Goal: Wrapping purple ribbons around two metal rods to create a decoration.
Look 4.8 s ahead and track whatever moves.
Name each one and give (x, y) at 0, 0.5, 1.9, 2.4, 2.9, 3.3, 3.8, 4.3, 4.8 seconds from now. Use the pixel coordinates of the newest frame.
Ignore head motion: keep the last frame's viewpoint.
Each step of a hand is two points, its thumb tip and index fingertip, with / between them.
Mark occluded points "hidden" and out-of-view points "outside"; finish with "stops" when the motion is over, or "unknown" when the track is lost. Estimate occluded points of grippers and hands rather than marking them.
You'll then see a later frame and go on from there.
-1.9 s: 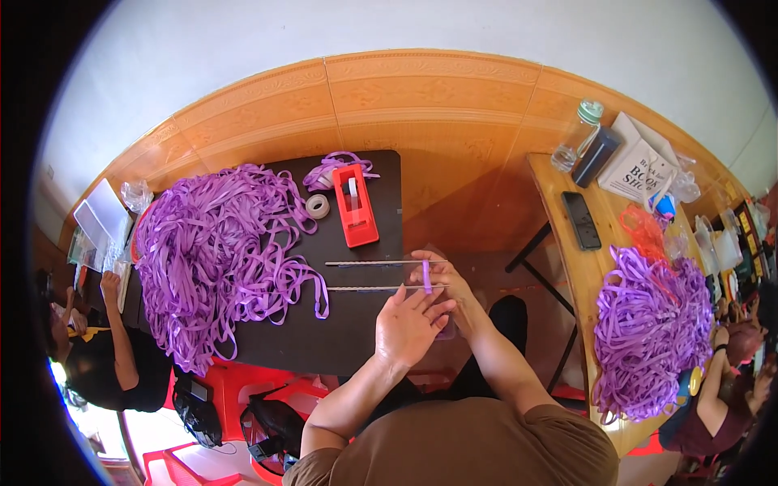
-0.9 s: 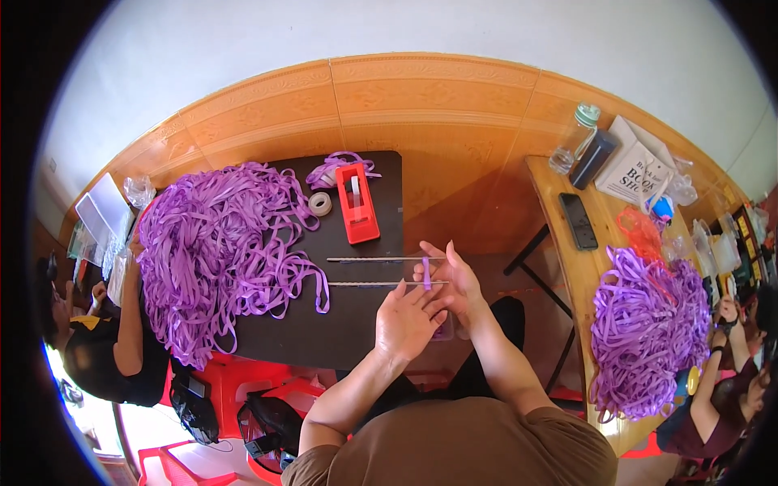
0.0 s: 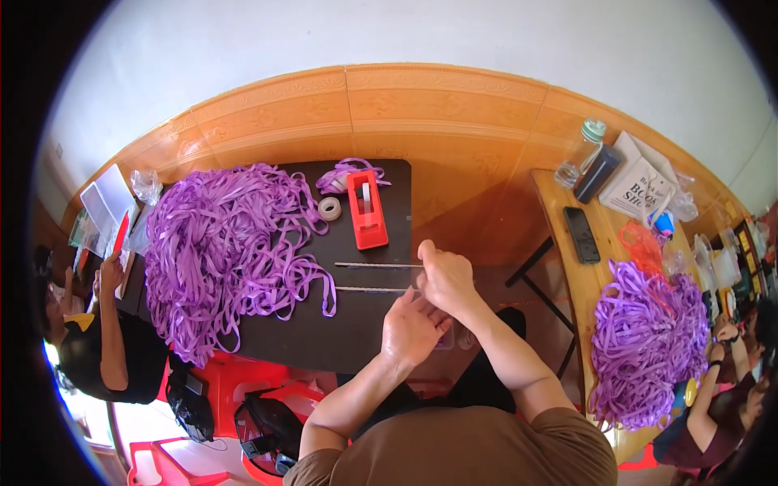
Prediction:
purple ribbon: (328, 290) (328, 290) (328, 290) (328, 290) (328, 290) (328, 290) (326, 289) (350, 335) (348, 336)
left hand: (409, 289)/(439, 290) (409, 290)/(440, 290) (418, 384)/(434, 385) outside outside outside outside (255, 315)/(304, 351) outside
right hand: (425, 274)/(427, 259) (439, 272)/(446, 262) (438, 273)/(442, 263) (464, 277)/(462, 274) (449, 325)/(446, 317) (368, 330)/(353, 318) (347, 319)/(340, 309) (384, 353)/(369, 349) (403, 356)/(389, 352)

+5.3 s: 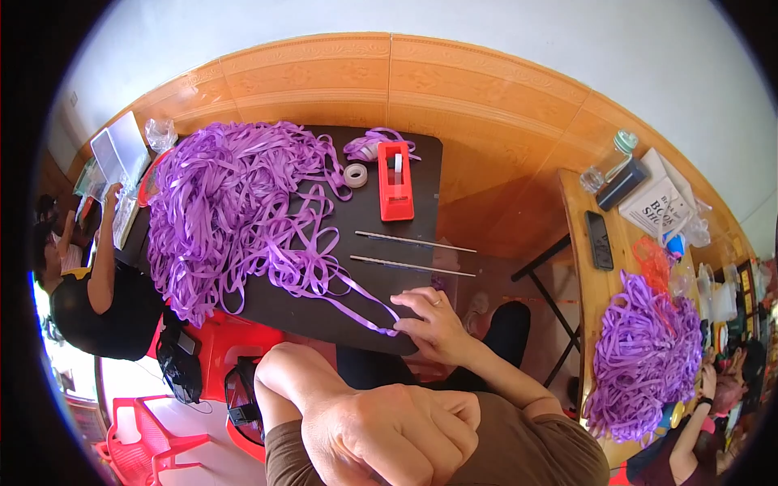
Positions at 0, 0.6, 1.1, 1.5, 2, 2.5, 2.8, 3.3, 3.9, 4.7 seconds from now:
purple ribbon: (362, 307) (362, 309) (391, 329) (369, 305) (381, 291) (401, 289) (404, 274) (404, 286) (402, 297) (402, 299)
left hand: outside outside (383, 324)/(383, 328) (333, 272)/(333, 264) (292, 238)/(291, 228) (325, 280)/(326, 259) (287, 250)/(291, 240) (298, 268)/(298, 269) outside/(416, 480) (398, 428)/(360, 388)
right hand: (415, 334)/(398, 328) (412, 334)/(401, 326) (418, 333)/(406, 325) (419, 328)/(413, 324) (464, 330)/(467, 326) (497, 305)/(495, 299) (524, 300)/(517, 297) (505, 305)/(499, 302) (497, 308)/(491, 309) (492, 305)/(488, 307)

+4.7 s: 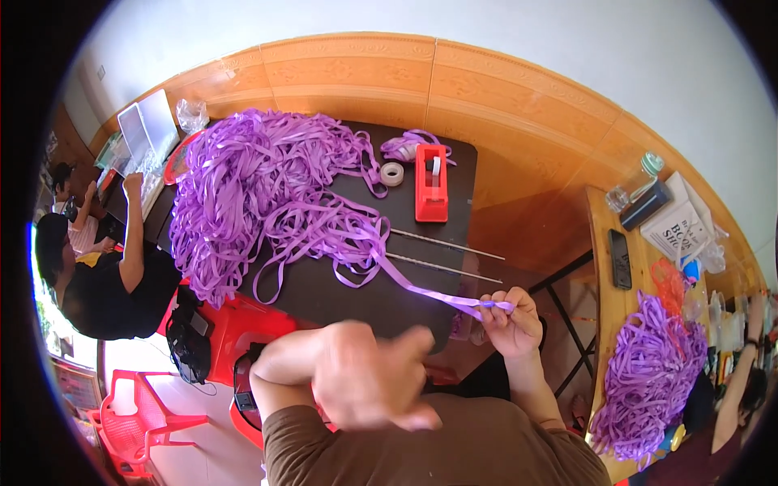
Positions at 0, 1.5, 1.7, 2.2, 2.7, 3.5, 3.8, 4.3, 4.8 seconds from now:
purple ribbon: (438, 296) (470, 327) (471, 317) (516, 333) (524, 322) (498, 269) (485, 264) (473, 275) (467, 288)
left hand: (430, 421)/(393, 379) (317, 241)/(323, 225) (397, 291)/(401, 278) (509, 321)/(522, 308) (510, 332)/(517, 326) (492, 289)/(495, 286) (481, 283)/(484, 277) (472, 295)/(477, 297) (470, 319)/(472, 320)
right hand: (519, 311)/(515, 312) (560, 307)/(552, 308) (520, 312)/(517, 313) (534, 319)/(533, 322) (533, 320)/(529, 312) (504, 252)/(506, 239) (485, 248)/(486, 235) (464, 288)/(460, 282) (441, 357)/(437, 358)

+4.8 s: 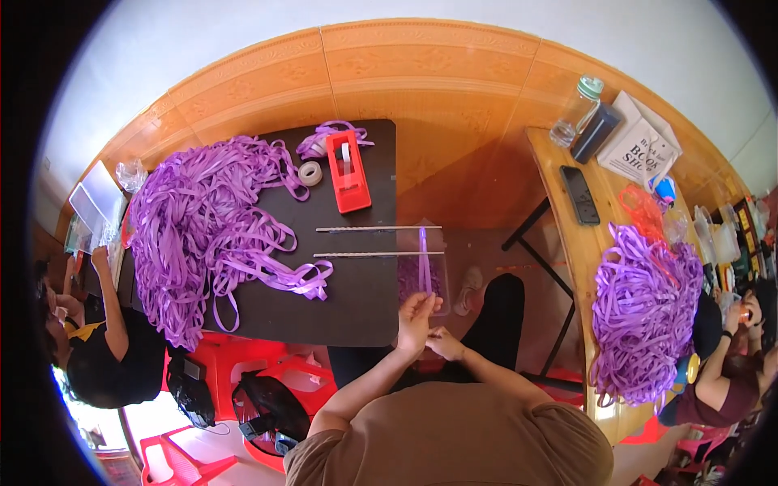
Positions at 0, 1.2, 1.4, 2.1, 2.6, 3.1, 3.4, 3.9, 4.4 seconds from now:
purple ribbon: (424, 265) (422, 287) (421, 288) (429, 281) (430, 266) (428, 256) (428, 255) (427, 274) (430, 278)
left hand: (431, 297)/(434, 297) (417, 327)/(423, 321) (419, 339)/(423, 332) (435, 313)/(433, 309) (434, 283)/(431, 282) (432, 282)/(431, 279) (433, 284)/(433, 280) (435, 315)/(435, 312) (420, 326)/(415, 303)
right hand: (421, 341)/(417, 343) (419, 342)/(417, 341) (420, 340)/(419, 341) (428, 363)/(426, 359) (433, 363)/(428, 355) (433, 263)/(427, 260) (428, 263)/(424, 262) (427, 271)/(422, 275) (433, 285)/(427, 291)

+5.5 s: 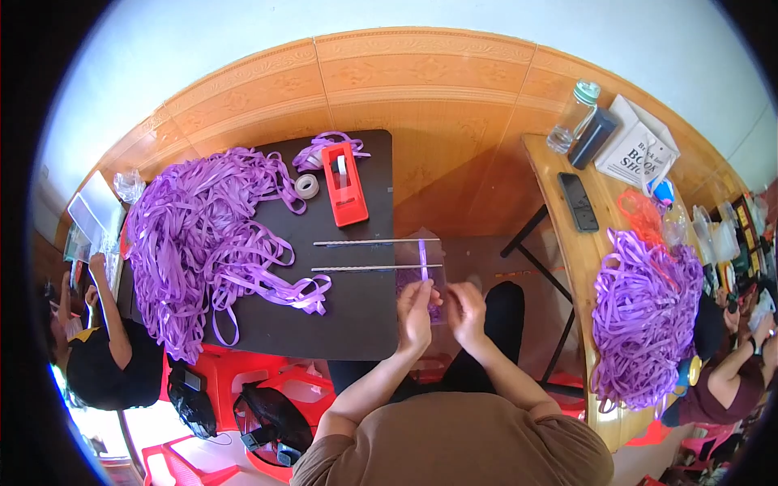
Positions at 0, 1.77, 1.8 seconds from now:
left hand: (427, 285)/(434, 286) (443, 324)/(450, 318) (440, 317)/(447, 309)
right hand: (452, 299)/(448, 288) (411, 229)/(418, 229) (410, 229)/(418, 229)

